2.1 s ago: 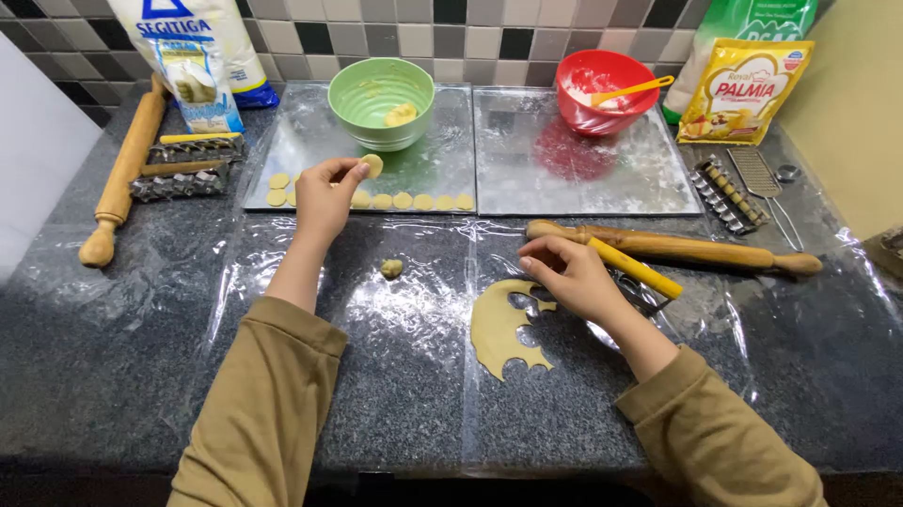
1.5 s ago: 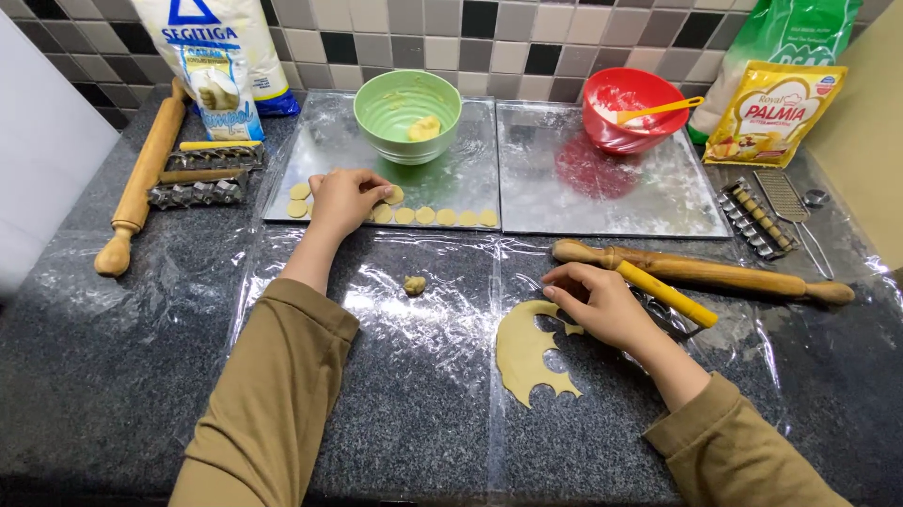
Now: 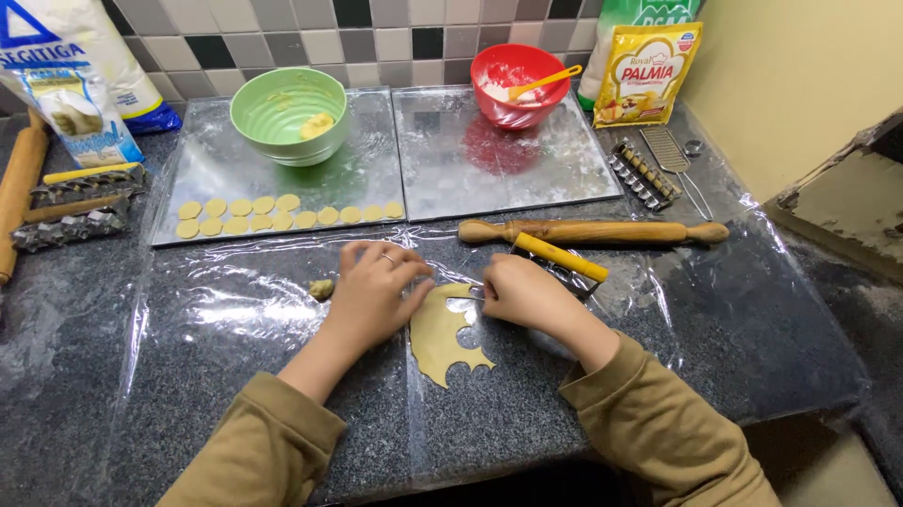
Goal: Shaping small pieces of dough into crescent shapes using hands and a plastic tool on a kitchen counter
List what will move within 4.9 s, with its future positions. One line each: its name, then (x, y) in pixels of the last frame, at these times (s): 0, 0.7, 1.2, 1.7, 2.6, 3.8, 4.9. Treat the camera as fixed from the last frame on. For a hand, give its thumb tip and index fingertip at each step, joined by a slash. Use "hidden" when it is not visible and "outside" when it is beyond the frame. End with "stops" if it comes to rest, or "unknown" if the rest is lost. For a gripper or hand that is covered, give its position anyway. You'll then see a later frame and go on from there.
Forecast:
flat dough sheet with cutouts: (440, 335) (444, 349) (437, 337) (437, 337) (437, 337) (441, 344) (441, 277)
left hand: (427, 281)/(427, 276) (452, 311)/(445, 292) (426, 290)/(431, 284) (310, 290)/(309, 272) (332, 283)/(322, 279) (445, 323)/(438, 300) (413, 269)/(369, 226)
right hand: (488, 301)/(499, 300) (454, 301)/(441, 289) (446, 283)/(442, 273) (458, 266)/(449, 270) (472, 254)/(463, 257) (448, 305)/(447, 293) (476, 288)/(468, 274)

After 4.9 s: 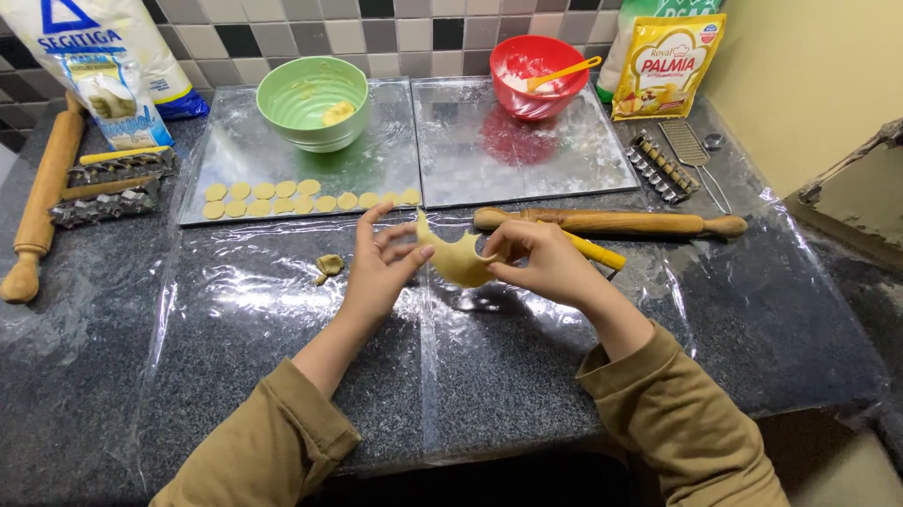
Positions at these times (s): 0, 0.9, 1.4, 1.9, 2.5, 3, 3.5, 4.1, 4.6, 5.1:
flat dough sheet with cutouts: (457, 259) (482, 290) (471, 268) (438, 313) (459, 274) (461, 315) (457, 319) (459, 315) (458, 331) (457, 333)
yellow-handled metal dough cutter: (595, 255) (595, 255) (595, 255) (595, 255) (595, 255) (595, 255) (595, 255) (554, 223) (562, 235) (561, 236)
left hand: (430, 251)/(388, 209) (462, 290)/(464, 284) (430, 267)/(425, 254) (445, 303)/(426, 206) (460, 294)/(461, 290) (456, 301)/(458, 293) (447, 304)/(451, 278) (466, 330)/(467, 286) (494, 286)/(488, 280) (501, 291)/(499, 277)
right hand: (491, 270)/(484, 256) (492, 258)/(480, 210) (498, 255)/(490, 209) (444, 341)/(448, 320) (471, 247)/(473, 215) (481, 279)/(473, 247) (505, 271)/(506, 265) (537, 238)/(537, 218) (535, 254)/(538, 239) (534, 254)/(537, 241)

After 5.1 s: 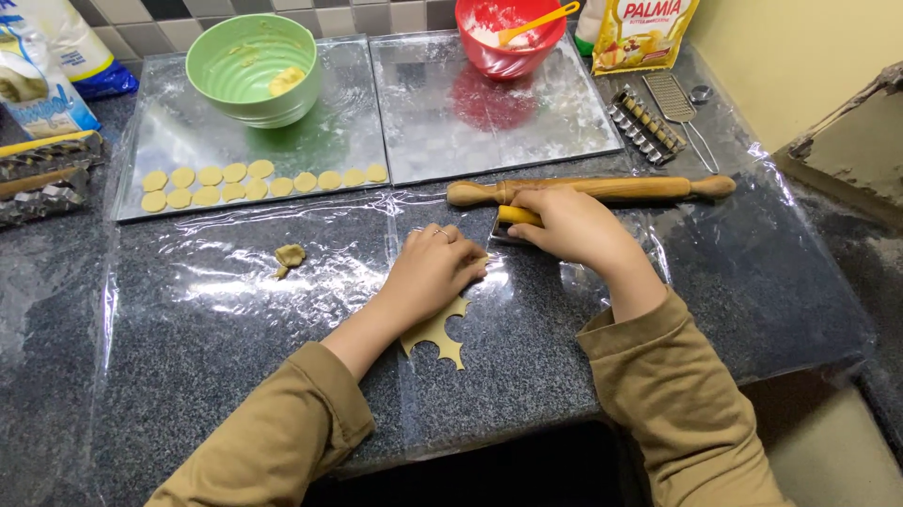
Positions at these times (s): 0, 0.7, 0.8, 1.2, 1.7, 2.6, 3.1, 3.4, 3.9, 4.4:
yellow-handled metal dough cutter: (536, 225) (534, 228) (533, 228) (530, 226) (473, 280) (461, 296) stops
left hand: (479, 273)/(476, 258) (480, 249)/(478, 233) (475, 254)/(471, 234) (452, 237)/(450, 224) (425, 312)/(436, 274) stops
right hand: (513, 232)/(516, 216) (512, 232)/(513, 212) (515, 228)/(514, 209) (516, 224)/(514, 207) (471, 292)/(467, 271) (471, 309)/(470, 291) stops

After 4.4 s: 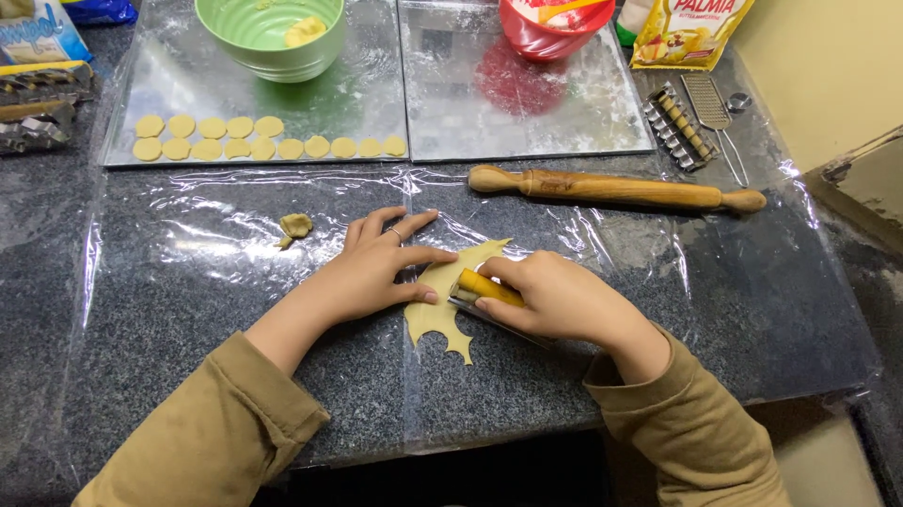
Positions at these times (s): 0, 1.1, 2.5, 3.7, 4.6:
flat dough sheet with cutouts: (442, 297) (442, 297) (442, 304) (445, 298) (435, 267)
yellow-handled metal dough cutter: (499, 299) (468, 292) (590, 261) stops
left hand: (437, 300)/(448, 259) (437, 302)/(448, 259) (442, 276)/(443, 260) (449, 280)/(448, 240) (443, 245)/(442, 243)
right hand: (490, 304)/(489, 287) (453, 294)/(474, 282) (465, 271)/(456, 255) (473, 254)/(474, 247) (449, 258)/(446, 249)

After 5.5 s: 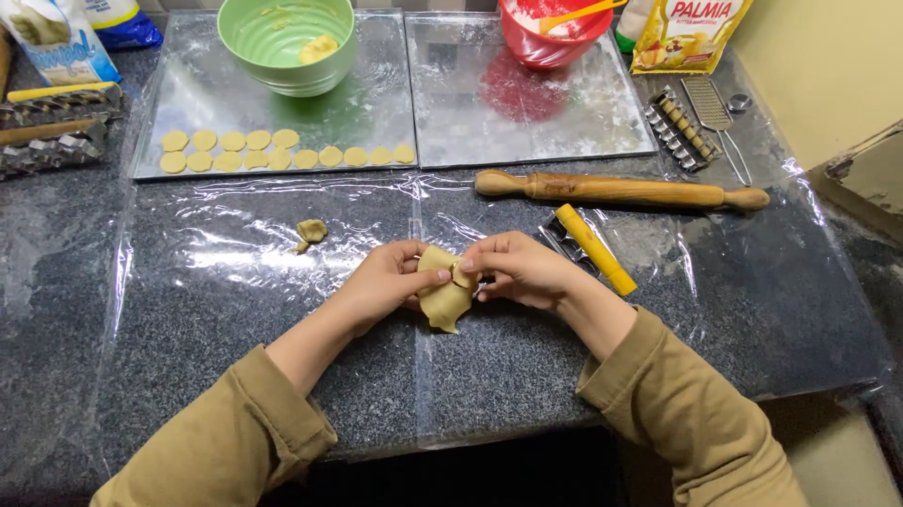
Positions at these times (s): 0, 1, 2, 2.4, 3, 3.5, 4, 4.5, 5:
flat dough sheet with cutouts: (444, 289) (447, 303) stops
left hand: (450, 275)/(448, 262) (451, 274)/(438, 273) (456, 286)/(443, 281) (459, 288)/(453, 278) (455, 290)/(450, 291) (456, 286)/(454, 287) (448, 282)/(442, 285) (453, 286)/(454, 279) (455, 285)/(449, 287)
right hand: (462, 268)/(457, 271) (459, 288)/(452, 277) (465, 279)/(457, 269) (466, 281)/(462, 275) (465, 294)/(464, 291) (467, 286)/(463, 272) (467, 289)/(463, 275) (465, 290)/(463, 283) (462, 292)/(460, 284)

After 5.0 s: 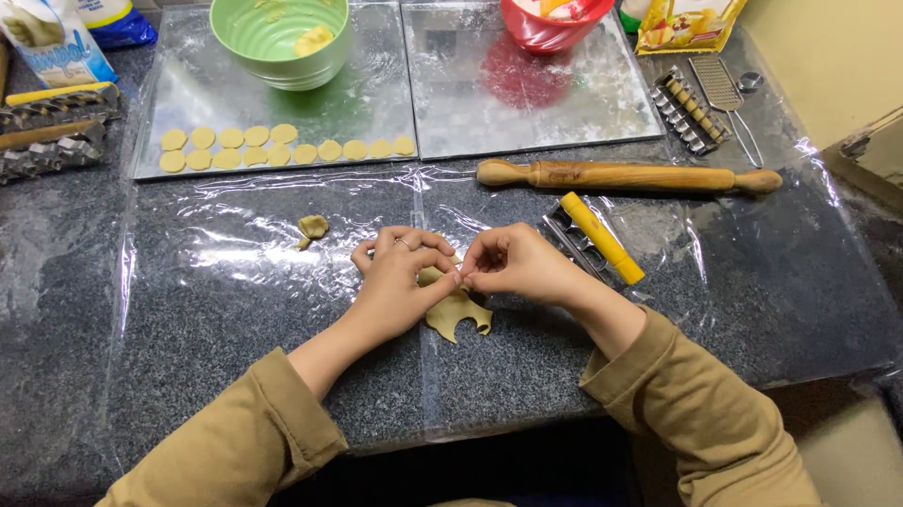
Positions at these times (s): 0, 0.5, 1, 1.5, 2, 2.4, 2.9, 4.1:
flat dough sheet with cutouts: (451, 301) (452, 301) (449, 298) (457, 311) (437, 326) (444, 302) (450, 307) (446, 299)
left hand: (457, 278)/(452, 280) (453, 275)/(449, 278) (451, 271)/(447, 271) (469, 288)/(456, 270) (452, 282)/(439, 274) (458, 280)/(457, 266) (447, 266)/(461, 257) (427, 235)/(426, 227)
right hand: (465, 284)/(463, 276) (464, 287)/(462, 283) (472, 300)/(471, 303) (379, 236)/(379, 235) (307, 227)/(322, 214) (302, 215)/(322, 201) (454, 286)/(438, 235) (445, 253)/(441, 220)

